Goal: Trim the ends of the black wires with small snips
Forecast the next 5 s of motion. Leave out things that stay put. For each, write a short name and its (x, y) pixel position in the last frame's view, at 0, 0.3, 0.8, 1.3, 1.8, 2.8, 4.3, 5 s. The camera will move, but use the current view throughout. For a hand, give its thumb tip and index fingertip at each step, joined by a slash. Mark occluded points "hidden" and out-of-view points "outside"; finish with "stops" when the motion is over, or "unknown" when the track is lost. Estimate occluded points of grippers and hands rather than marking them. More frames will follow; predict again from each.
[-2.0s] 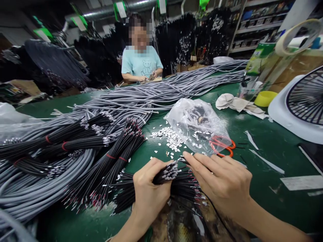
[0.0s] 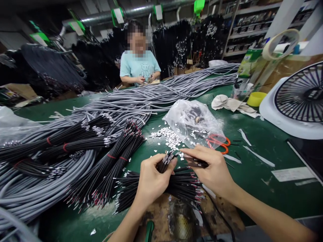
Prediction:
small black snips: (196, 161) (196, 167) (189, 158) (198, 164) (187, 156) (185, 180) (197, 167) (197, 167)
left hand: (176, 160)/(172, 171) (171, 159)/(165, 170) (172, 160)/(168, 171) (171, 160)/(168, 177) (172, 161)/(168, 177) (181, 168)/(175, 175) (178, 162)/(175, 167) (177, 162)/(171, 176)
right hand: (189, 159)/(179, 152) (189, 164)/(178, 155) (188, 160)/(183, 149) (188, 164)/(178, 152) (189, 158)/(185, 150) (193, 169)/(190, 171) (189, 165)/(187, 168) (191, 168)/(180, 156)

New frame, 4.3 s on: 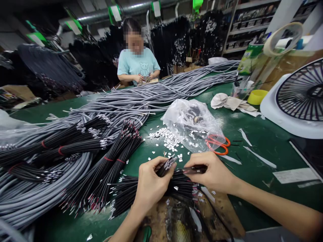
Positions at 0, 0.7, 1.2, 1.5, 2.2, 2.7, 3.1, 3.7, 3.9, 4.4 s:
bundle of black wires with white tips: (164, 168) (163, 168) (161, 170) (163, 172) (164, 172) (166, 173) (167, 175) (167, 175) (166, 173) (165, 172)
small black snips: (195, 170) (195, 170) (193, 163) (187, 159) (186, 161) (186, 162) (187, 164) (195, 171) (193, 171) (197, 165)
left hand: (175, 165)/(173, 170) (175, 165)/(169, 180) (172, 165)/(168, 177) (170, 169)/(169, 177) (169, 170)/(170, 177) (171, 171)/(171, 177) (173, 172)/(174, 177) (178, 171)/(177, 182) (180, 172)/(178, 174) (178, 168)/(175, 181)
right hand: (186, 168)/(185, 172) (188, 171)/(178, 158) (189, 168)/(180, 152) (191, 162)/(185, 153) (192, 167)/(186, 156) (193, 168)/(186, 158) (190, 166)/(186, 161) (193, 169)/(186, 170) (188, 170)/(185, 173) (185, 168)/(180, 160)

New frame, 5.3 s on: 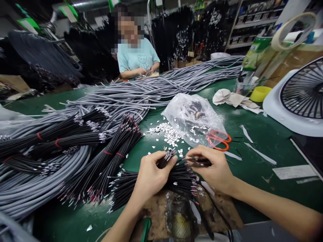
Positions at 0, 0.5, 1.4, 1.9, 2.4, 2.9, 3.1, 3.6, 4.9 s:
bundle of black wires with white tips: (164, 161) (163, 155) (163, 163) (164, 166) (165, 166) (167, 166) (169, 169) (169, 169) (177, 173)
small black snips: (199, 161) (204, 154) (202, 166) (192, 152) (191, 153) (190, 155) (194, 162) (204, 174) (201, 184)
left hand: (175, 158)/(171, 166) (174, 153)/(173, 160) (174, 158)/(168, 172) (173, 159)/(168, 173) (174, 160)/(170, 173) (176, 161)/(167, 175) (177, 164)/(166, 177) (178, 165)/(166, 178) (177, 176)/(181, 178)
right hand: (190, 163)/(187, 161) (194, 156)/(186, 154) (193, 164)/(181, 151) (192, 159)/(186, 146) (195, 158)/(190, 148) (194, 159)/(189, 151) (196, 158)/(188, 149) (199, 157)/(191, 157) (202, 170)/(192, 172)

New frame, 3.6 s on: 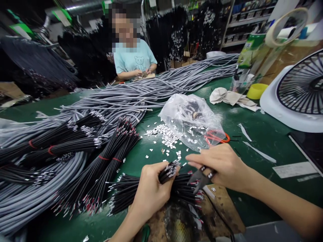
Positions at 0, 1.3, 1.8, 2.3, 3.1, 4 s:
bundle of black wires with white tips: (166, 173) (176, 177) (176, 178) (175, 177) (170, 177) (161, 166)
small black snips: (202, 177) (200, 187) (193, 189) (194, 181) (194, 176) (197, 163)
left hand: (176, 169)/(163, 183) (175, 180)/(179, 182) (177, 181)/(181, 182) (176, 180)/(181, 180) (182, 177)/(178, 183) (173, 162)/(170, 169)
right hand: (196, 159)/(189, 159) (200, 172)/(191, 175) (199, 173)/(189, 172) (203, 169)/(189, 170) (197, 176)/(189, 177) (191, 162)/(177, 154)

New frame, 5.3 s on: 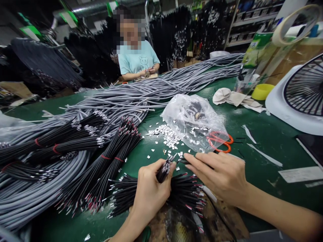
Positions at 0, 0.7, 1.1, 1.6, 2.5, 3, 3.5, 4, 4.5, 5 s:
bundle of black wires with white tips: (163, 171) (168, 174) (171, 176) (166, 169) (163, 171) (165, 171) stops
small black snips: (187, 161) (196, 184) (192, 187) (206, 156) (193, 158) stops
left hand: (174, 165)/(167, 182) (180, 171)/(172, 185) (181, 176)/(174, 186) (180, 166)/(180, 170) (172, 164)/(172, 175) (173, 166)/(172, 179) (173, 165)/(172, 178) (172, 166)/(170, 181) (173, 166)/(171, 180) (171, 168)/(171, 180)
right hand: (192, 166)/(187, 156) (196, 170)/(190, 169) (196, 172)/(194, 177) (201, 156)/(190, 152) (196, 163)/(192, 154) (194, 165)/(191, 155) (196, 163)/(193, 153) stops

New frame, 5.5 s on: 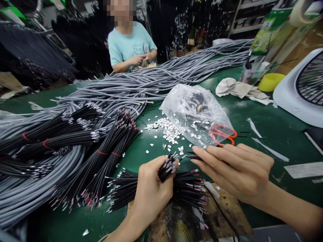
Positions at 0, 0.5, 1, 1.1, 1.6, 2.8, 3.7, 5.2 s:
small black snips: (193, 155) (193, 156) (190, 160) (189, 160) (201, 186) (203, 167) (206, 163) (202, 154)
left hand: (170, 168)/(172, 177) (170, 168)/(172, 178) (170, 168)/(172, 177) (170, 168)/(172, 179) (177, 167)/(169, 182) (180, 158)/(177, 163) (176, 161)/(171, 172) (178, 162)/(170, 177)
right hand: (200, 160)/(197, 151) (200, 160)/(195, 152) (199, 169)/(193, 160) (198, 172)/(191, 162) (200, 165)/(191, 157) (192, 168)/(193, 172) (195, 163)/(183, 155) (194, 160)/(190, 148)

